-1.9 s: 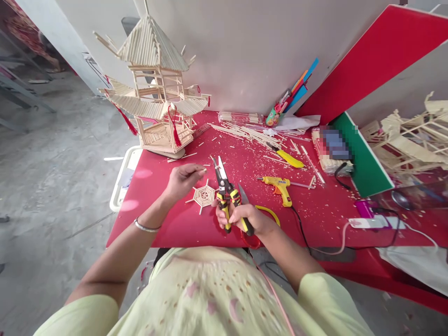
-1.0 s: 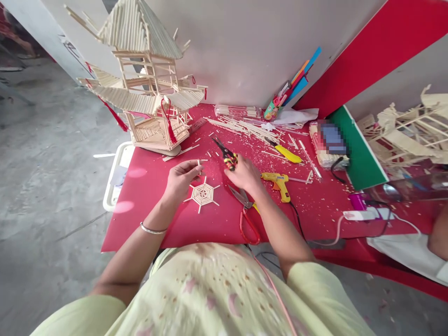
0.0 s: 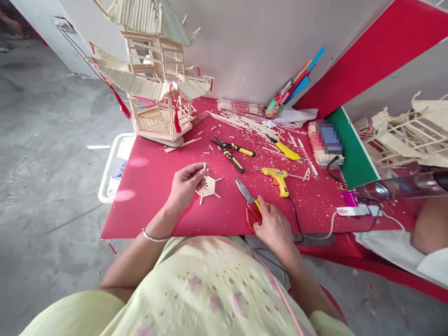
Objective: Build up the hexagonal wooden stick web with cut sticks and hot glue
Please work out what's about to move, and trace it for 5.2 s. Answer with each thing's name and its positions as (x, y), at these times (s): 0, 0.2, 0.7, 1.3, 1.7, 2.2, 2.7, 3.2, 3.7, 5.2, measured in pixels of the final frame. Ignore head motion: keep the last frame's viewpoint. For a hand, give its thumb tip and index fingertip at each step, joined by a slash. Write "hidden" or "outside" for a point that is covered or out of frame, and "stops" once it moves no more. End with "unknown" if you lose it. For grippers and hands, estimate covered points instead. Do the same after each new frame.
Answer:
red and yellow handled scissors: (251, 202) (254, 207) (243, 184) (248, 162) (253, 150) (248, 157) (260, 159) (269, 150) (259, 148) (235, 163)
short wooden stick piece: (205, 166) (206, 168) (211, 171) (215, 160) (218, 151) (217, 154) (216, 155) (221, 169) (219, 164) (214, 162)
left hand: (209, 169)/(208, 166) (209, 172)/(208, 168) (213, 173)/(215, 172) (216, 162)/(220, 164) (220, 154)/(219, 154) (220, 158)/(221, 156) (220, 155)/(214, 155) (221, 162)/(220, 169) (223, 166)/(218, 169) (218, 161)/(215, 164)
right hand: (261, 221)/(261, 197) (245, 219)/(251, 197) (218, 194)/(223, 175) (219, 180)/(223, 170) (224, 172)/(227, 164) (220, 178)/(225, 166) (224, 175)/(225, 168) (229, 164)/(231, 156) (229, 165)/(231, 157) (215, 179)/(218, 172)

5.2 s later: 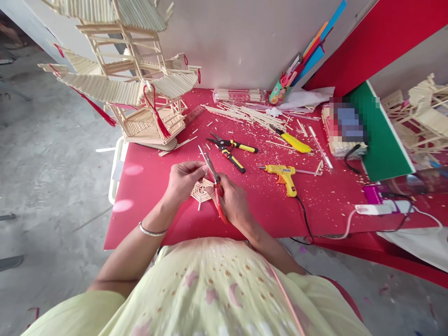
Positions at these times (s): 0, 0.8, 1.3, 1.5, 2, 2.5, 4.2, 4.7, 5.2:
red and yellow handled scissors: (217, 182) (221, 182) (243, 207) stops
yellow hot glue gun: (283, 175) (283, 175) (283, 175) (282, 174) (278, 172) (223, 174) (277, 167) (280, 172) (280, 172)
short wooden stick piece: (206, 168) (208, 164) (196, 171) (196, 177) (196, 180) (194, 181) (187, 183) (189, 172) (184, 165)
left hand: (210, 167)/(208, 170) (211, 167)/(209, 168) (195, 174)/(194, 174) (197, 178)/(195, 179) (197, 180)/(197, 180) (197, 182)/(193, 183) (191, 183)/(186, 185) (190, 175)/(185, 178) (186, 170)/(184, 170)
right hand: (209, 187)/(213, 177) (208, 183)/(214, 179) (245, 212)/(249, 195) (278, 195)/(281, 183) (281, 185)/(284, 178) (220, 190)/(223, 181) (265, 181)/(269, 179) (248, 172)/(249, 163) (225, 160)/(236, 139)

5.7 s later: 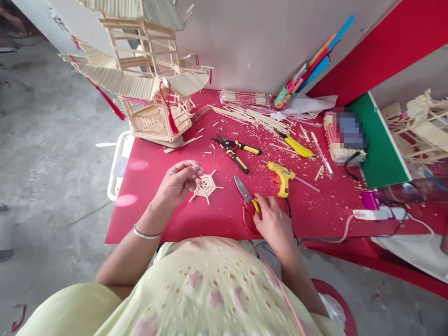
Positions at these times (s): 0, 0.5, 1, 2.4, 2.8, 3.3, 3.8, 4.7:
red and yellow handled scissors: (250, 201) (251, 202) (230, 193) (224, 161) (247, 194) (248, 197) stops
short wooden stick piece: (198, 175) (202, 174) (212, 180) (219, 142) (203, 156) (195, 177) stops
left hand: (198, 168)/(195, 168) (199, 173)/(198, 174) (214, 179)/(211, 178) (223, 142)/(219, 144) (203, 160)/(200, 160) (193, 178)/(192, 180) stops
right hand: (260, 212)/(258, 195) (258, 217)/(258, 195) (218, 203)/(228, 178) (215, 161)/(217, 157) (244, 200)/(250, 188) (225, 201)/(223, 191) (213, 199)/(209, 189) (214, 198)/(209, 189)

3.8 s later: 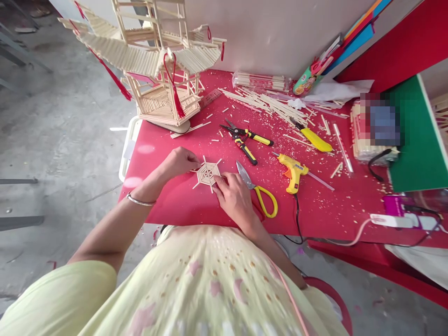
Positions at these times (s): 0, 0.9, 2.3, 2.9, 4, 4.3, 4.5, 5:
yellow hot glue gun: (293, 169) (293, 169) (293, 169) (293, 169) (293, 167) (294, 164) (290, 155) (225, 156)

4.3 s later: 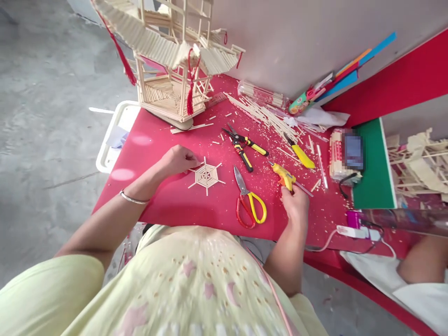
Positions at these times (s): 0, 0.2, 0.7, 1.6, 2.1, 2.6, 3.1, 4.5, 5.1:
yellow hot glue gun: (283, 175) (283, 167) (222, 158) (215, 153) (214, 154) (215, 175) (220, 178) (214, 178) (214, 177)
short wooden stick piece: (200, 164) (200, 160) (199, 164) (200, 162) (200, 163) (203, 177) (206, 181) (200, 180) (201, 180)
left hand: (201, 164)/(195, 168) (200, 161)/(193, 167) (195, 162)/(192, 168) (193, 164)/(193, 167) (194, 164)/(193, 167) (196, 176)/(197, 180) (198, 180)/(197, 184) stops
right hand: (282, 187)/(283, 187) (278, 182)/(279, 176) (223, 167)/(231, 156) (227, 161)/(221, 144) (226, 162)/(221, 145) (229, 180)/(223, 166) (234, 184)/(228, 169) (226, 185)/(224, 173) (227, 184)/(225, 174)

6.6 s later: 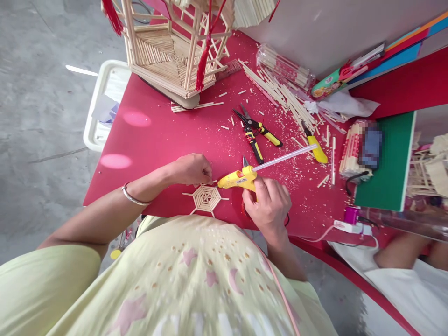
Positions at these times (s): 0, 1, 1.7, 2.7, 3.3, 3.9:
yellow hot glue gun: (239, 179) (241, 180) (283, 182) stops
left hand: (210, 181)/(206, 184) (209, 184)/(204, 186) (209, 186)/(204, 187) (203, 183)/(203, 184) (198, 183)/(201, 186) (198, 184)/(202, 187)
right hand: (253, 187)/(252, 177) (253, 188)/(252, 179) (249, 197)/(249, 186) (218, 185)/(213, 185) (210, 185)/(208, 187) (212, 187)/(208, 187)

